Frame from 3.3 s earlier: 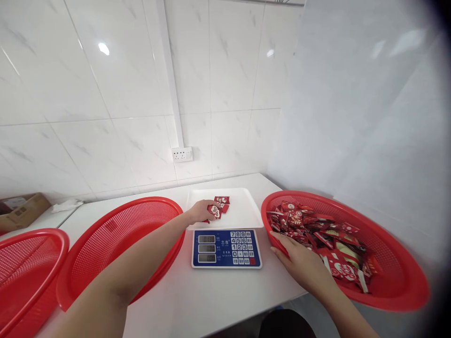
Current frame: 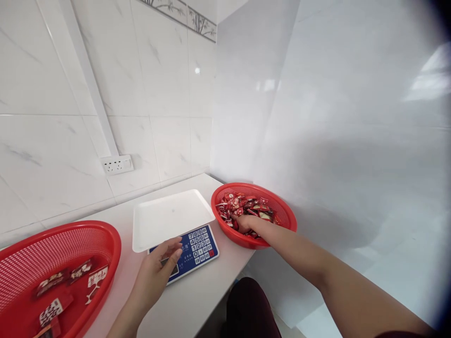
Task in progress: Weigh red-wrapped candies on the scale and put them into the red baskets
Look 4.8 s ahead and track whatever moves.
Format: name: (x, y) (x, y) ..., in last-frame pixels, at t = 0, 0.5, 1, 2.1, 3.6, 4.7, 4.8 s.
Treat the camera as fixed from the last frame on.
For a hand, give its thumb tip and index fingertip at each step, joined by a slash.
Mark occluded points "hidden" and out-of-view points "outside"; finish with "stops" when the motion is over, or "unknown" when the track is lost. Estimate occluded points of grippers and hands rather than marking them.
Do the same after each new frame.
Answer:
red candy with white dots: hidden hidden (198, 198) (159, 214) stops
dark red candy with white print: hidden hidden hidden (183, 201) (176, 214) stops
left hand: (181, 250)/(183, 243) (176, 245)/(179, 239) (153, 252)/(151, 240) (152, 257)/(148, 244) stops

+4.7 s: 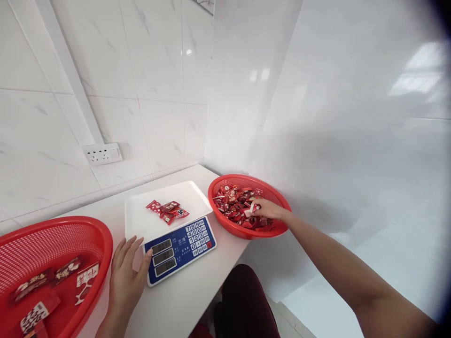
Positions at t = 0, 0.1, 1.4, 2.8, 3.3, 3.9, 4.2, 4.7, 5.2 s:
red candy with white rectangular label: (252, 209) (249, 204) (155, 224) stops
left hand: (149, 252)/(144, 240) (149, 252)/(144, 240) (142, 252)/(142, 236) (137, 265)/(138, 253) (137, 268)/(137, 260) (139, 268)/(141, 261) stops
right hand: (251, 213)/(251, 210) (250, 206)/(251, 204) (239, 211)/(241, 200) (237, 218)/(235, 202) (242, 209)/(244, 210) (244, 209)/(248, 218) (241, 209)/(244, 212) (236, 213)/(240, 208) (239, 213)/(241, 212)

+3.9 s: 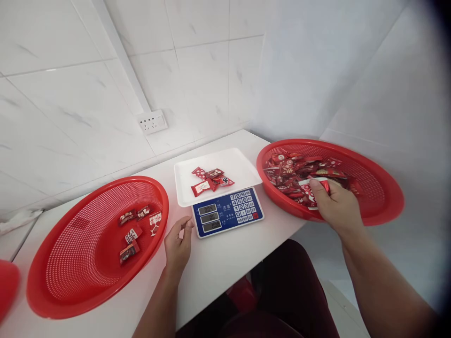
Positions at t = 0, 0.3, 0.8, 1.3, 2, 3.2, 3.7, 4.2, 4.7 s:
large red packet with white edge: (315, 188) (311, 184) (302, 181) (309, 182) (346, 157) (318, 172) (311, 186) hidden hidden
right hand: (311, 182)/(316, 195) (306, 183)/(309, 187) (297, 187)/(302, 181) (303, 187)/(304, 185) (332, 168)/(332, 151) (324, 165)/(315, 165) (319, 180)/(305, 179) (316, 193)/(294, 189) unknown

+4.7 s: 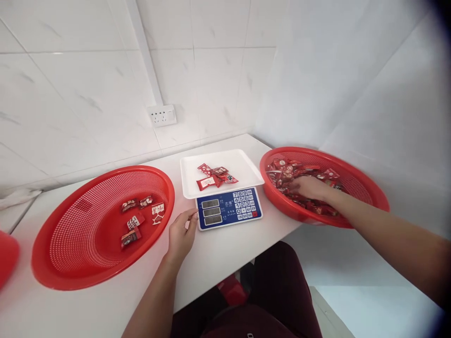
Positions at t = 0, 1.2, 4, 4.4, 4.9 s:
red plastic basket: (104, 225) (104, 225) (130, 201) (117, 207) (116, 209)
left hand: (196, 216)/(198, 211) (195, 215)/(197, 211) (83, 219)/(88, 214) (71, 217)/(82, 206) (211, 185)/(210, 178)

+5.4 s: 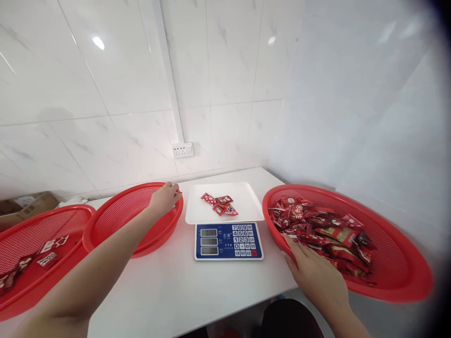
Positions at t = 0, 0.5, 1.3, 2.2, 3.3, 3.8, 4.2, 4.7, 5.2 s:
red candy with white dots: (209, 198) (202, 197) (191, 196) (139, 227) stops
red candy with black characters: (230, 210) (230, 210) (230, 210) (232, 213) hidden (137, 239) stops
dark red candy with white print: (224, 200) (224, 200) (203, 203) (156, 228) hidden hidden hidden hidden hidden
left hand: (184, 194)/(182, 193) (225, 214)/(220, 201) (196, 201)/(198, 193) (236, 209)/(229, 200) (182, 227)/(185, 221) (199, 244)/(201, 240) stops
right hand: (289, 251)/(285, 236) (288, 251)/(285, 237) (288, 251)/(284, 237) (287, 253)/(285, 238) (286, 255)/(282, 234) (297, 248)/(280, 227) (304, 233)/(289, 220) unknown

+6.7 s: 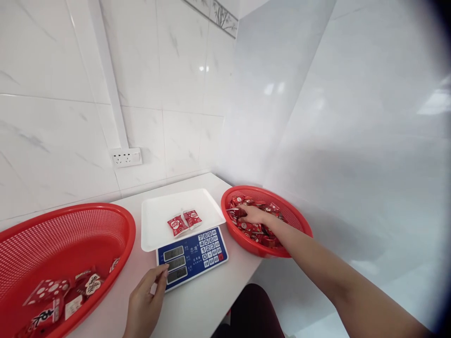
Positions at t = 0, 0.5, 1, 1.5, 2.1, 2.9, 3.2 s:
right hand: (241, 222)/(235, 208) (239, 223)/(237, 204) (244, 212)/(243, 212) (238, 215)/(238, 209) unknown

